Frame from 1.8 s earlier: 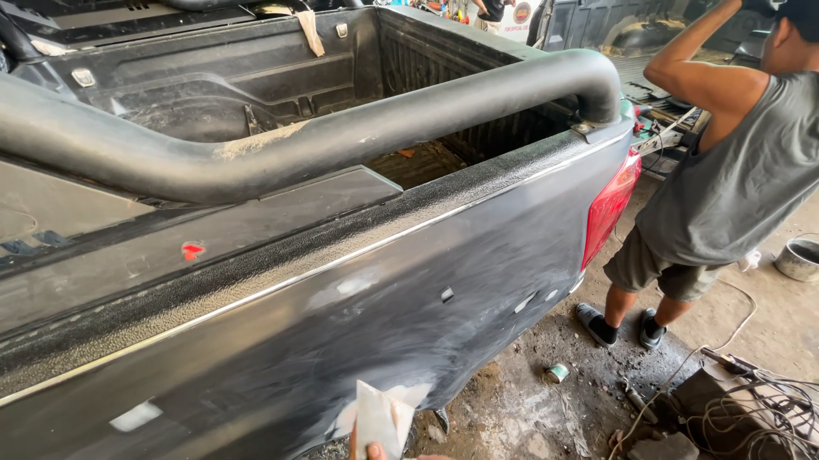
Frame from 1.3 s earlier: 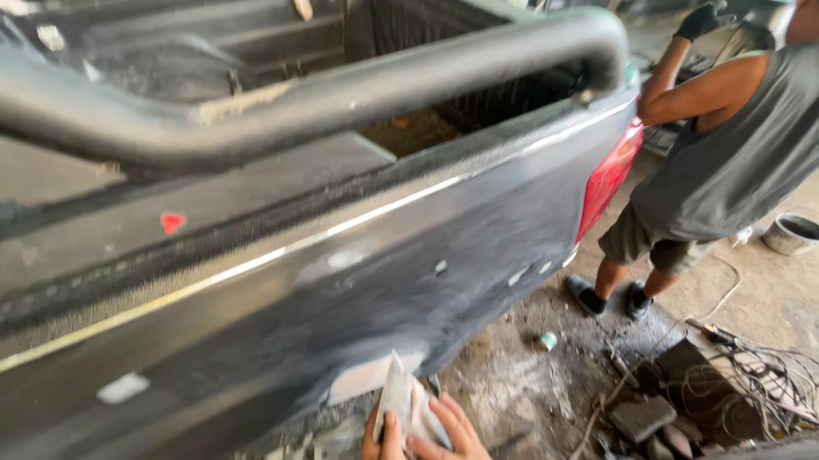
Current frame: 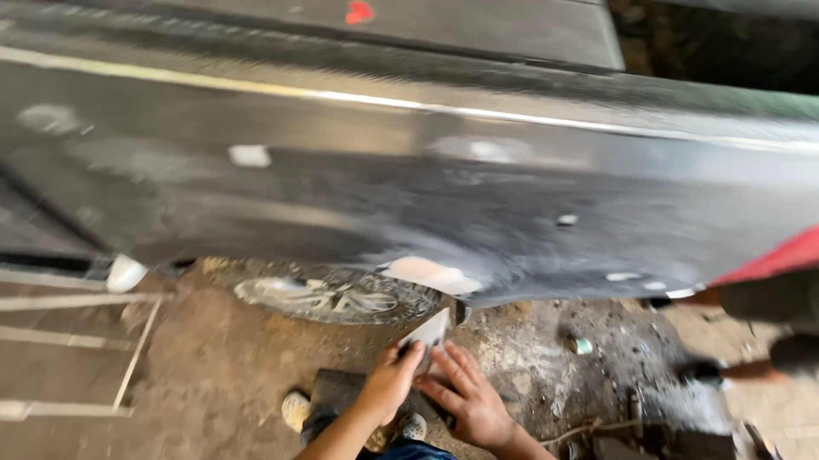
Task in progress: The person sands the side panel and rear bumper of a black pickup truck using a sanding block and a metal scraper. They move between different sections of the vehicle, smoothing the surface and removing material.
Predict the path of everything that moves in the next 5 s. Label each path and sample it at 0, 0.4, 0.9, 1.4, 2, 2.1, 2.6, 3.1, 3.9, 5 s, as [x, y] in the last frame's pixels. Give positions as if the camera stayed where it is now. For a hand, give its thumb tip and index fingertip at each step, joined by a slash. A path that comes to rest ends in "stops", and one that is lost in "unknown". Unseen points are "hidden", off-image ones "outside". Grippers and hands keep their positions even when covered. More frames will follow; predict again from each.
metal scraper blade: [427, 332] [399, 367] [317, 459] outside outside outside outside outside outside outside
putty-stained metal scraper blade: hidden [392, 406] outside outside outside outside outside outside outside outside
left hand: [419, 341]/[424, 343] [378, 367]/[389, 368] outside/[315, 452] outside outside outside outside outside outside outside
right hand: [444, 394]/[423, 376] [411, 454]/[388, 415] outside outside outside outside outside outside outside outside

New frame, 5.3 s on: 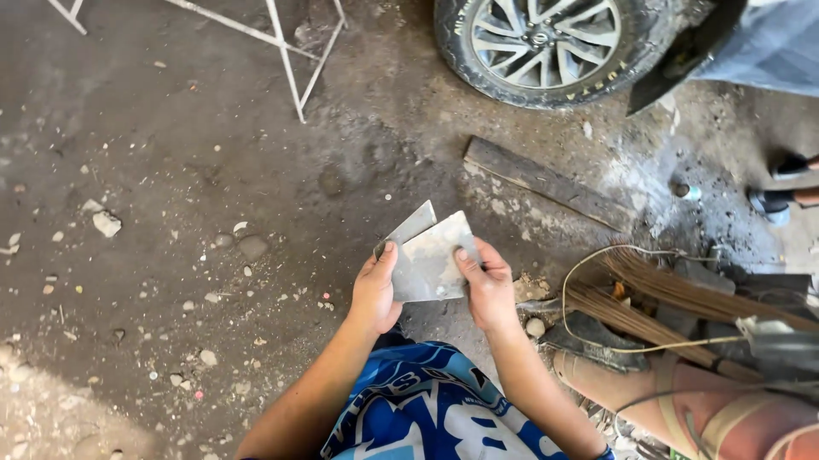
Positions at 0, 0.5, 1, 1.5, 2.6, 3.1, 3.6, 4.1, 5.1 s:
metal scraper blade: [409, 227] [382, 343] [351, 373] [213, 390] [166, 368] [152, 388] [168, 383] [159, 423] [175, 454]
putty-stained metal scraper blade: [435, 259] [460, 359] [355, 450] outside [127, 446] outside [160, 441] outside outside
left hand: [387, 246]/[405, 241] [364, 335]/[379, 321] [343, 402]/[349, 358] [195, 410]/[217, 364] [140, 388]/[172, 350] [134, 406]/[163, 373] [143, 408]/[166, 377] [149, 400]/[171, 392] [155, 425]/[165, 417]
right hand: [461, 255]/[456, 240] [471, 376]/[478, 353] [344, 459]/[348, 427] outside/[212, 437] [129, 453]/[145, 421] [187, 452]/[206, 422] [179, 446]/[182, 440] [145, 456]/[171, 426] outside

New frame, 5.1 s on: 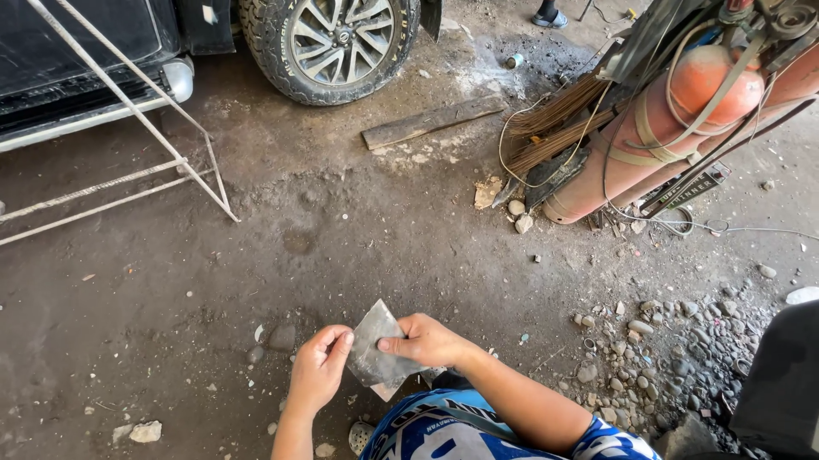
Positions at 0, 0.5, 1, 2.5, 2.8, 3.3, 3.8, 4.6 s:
metal scraper blade: [379, 345] [393, 308] [390, 313] [369, 331] [376, 331] [404, 312] [350, 332] [370, 302]
putty-stained metal scraper blade: [388, 387] [379, 351] [375, 354] [331, 316] [349, 318] [349, 313] [334, 298] [352, 309]
left hand: [350, 337]/[351, 337] [340, 342]/[346, 347] [337, 340]/[334, 350] [306, 336]/[346, 290] [327, 321]/[364, 298] [310, 303]/[363, 284] [301, 295]/[342, 277] [331, 307]/[360, 296]
right hand: [381, 346]/[386, 353] [399, 301]/[389, 306] [396, 306]/[387, 310] [383, 319]/[365, 325] [394, 319]/[375, 299] [430, 306]/[385, 294] [367, 358]/[353, 323] [372, 327]/[363, 310]

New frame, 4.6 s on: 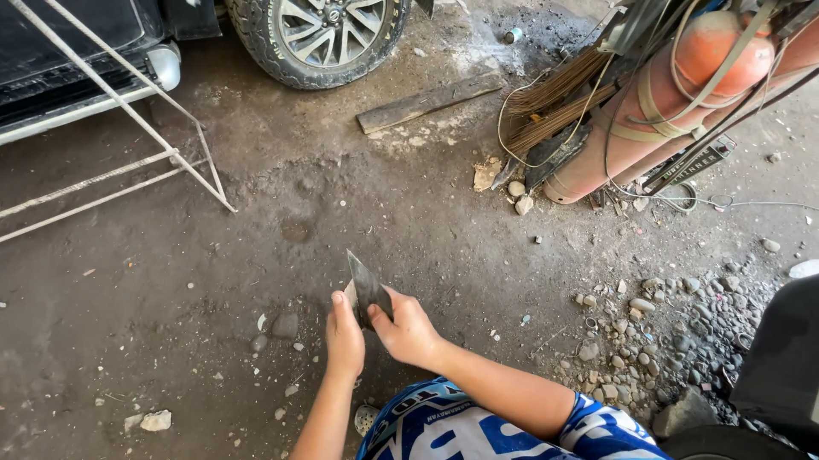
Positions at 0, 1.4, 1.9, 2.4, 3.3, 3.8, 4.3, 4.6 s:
metal scraper blade: [367, 289] [358, 321] [365, 279] [382, 308] [387, 266] [361, 293] [370, 250] [347, 326]
putty-stained metal scraper blade: [351, 296] [342, 283] [343, 284] [352, 321] [375, 278] [354, 267] [339, 275] [330, 279]
left hand: [329, 294]/[358, 283] [331, 290]/[352, 279] [348, 284]/[349, 270] [337, 307]/[353, 301] [360, 279]/[366, 260] [338, 276]/[354, 255] [352, 279]/[350, 258] [298, 275]/[327, 251]
right hand: [370, 314]/[360, 297] [364, 325]/[353, 305] [367, 311]/[363, 304] [390, 295]/[386, 283] [384, 304]/[380, 303] [371, 298]/[364, 288] [370, 272]/[366, 268] [359, 336]/[341, 301]

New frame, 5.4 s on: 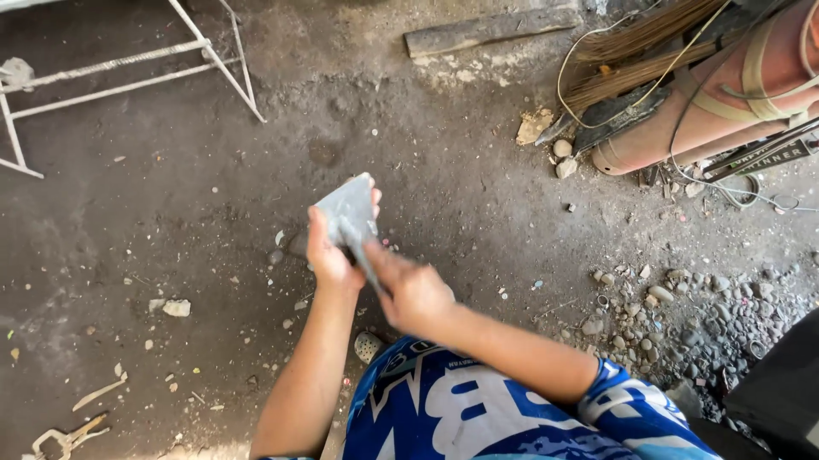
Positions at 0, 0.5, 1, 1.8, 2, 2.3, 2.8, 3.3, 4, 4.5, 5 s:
metal scraper blade: [363, 259] [389, 211] [377, 253] [403, 222] [401, 239] [398, 284] [402, 312] [422, 313] [423, 306] [383, 339] [322, 359]
putty-stained metal scraper blade: [347, 211] [371, 221] [362, 216] [361, 252] [358, 244] [348, 247] [381, 263] [403, 278] [403, 257] [358, 291] [296, 315]
left hand: [310, 207]/[355, 181] [348, 215]/[374, 193] [357, 214]/[372, 205] [358, 248]/[360, 241] [360, 247]/[361, 243] [349, 246]/[354, 244] [362, 248]/[370, 248] [413, 258]/[408, 245] [319, 241]/[321, 249] [267, 305]/[259, 313] [193, 361]/[189, 348]
right hand: [386, 278]/[374, 232] [391, 244]/[381, 212] [388, 259]/[378, 233] [412, 232]/[425, 187] [406, 255]/[406, 208] [400, 281]/[393, 267] [400, 277]/[393, 272] [407, 282]/[418, 282] [420, 267]/[421, 272] [376, 303]/[381, 305] [310, 322]/[307, 324]

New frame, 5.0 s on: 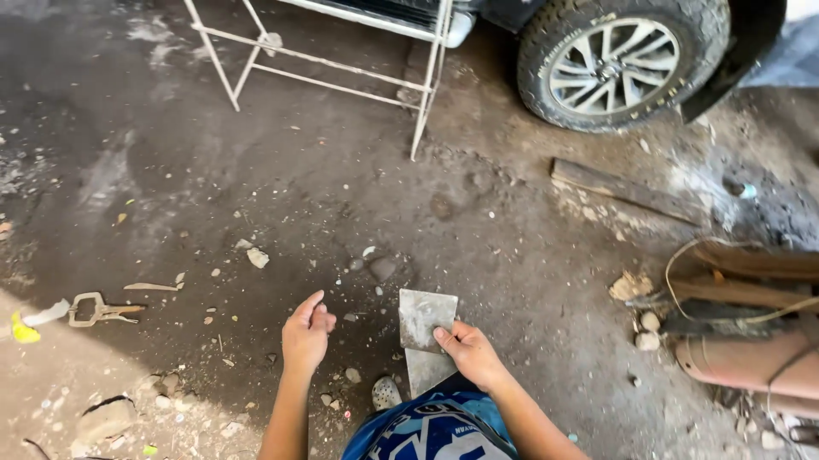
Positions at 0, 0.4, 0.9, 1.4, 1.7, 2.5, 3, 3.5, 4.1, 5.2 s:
metal scraper blade: [427, 369] [378, 340] [341, 268] [322, 171] [347, 122] [272, 146] [300, 160] [288, 170] [307, 165] [289, 183]
putty-stained metal scraper blade: [426, 319] [367, 294] [330, 230] [359, 149] [385, 115] [310, 129] [336, 138] [320, 138] [343, 145] [322, 159]
left hand: [322, 307]/[324, 295] [289, 302]/[287, 298] [275, 228]/[289, 232] [368, 199]/[348, 156] [326, 169]/[344, 162] [316, 185]/[322, 175] [316, 181]/[325, 172] [309, 203]/[322, 196] [310, 192]/[326, 177] [302, 214]/[323, 203]
right hand: [438, 332]/[428, 333] [380, 302]/[376, 307] [342, 238]/[340, 246] [356, 170]/[350, 175] [380, 127]/[373, 130] [316, 143]/[309, 137] [335, 152]/[330, 144] [322, 152]/[316, 147] [341, 159]/[335, 154] [329, 174]/[322, 180]

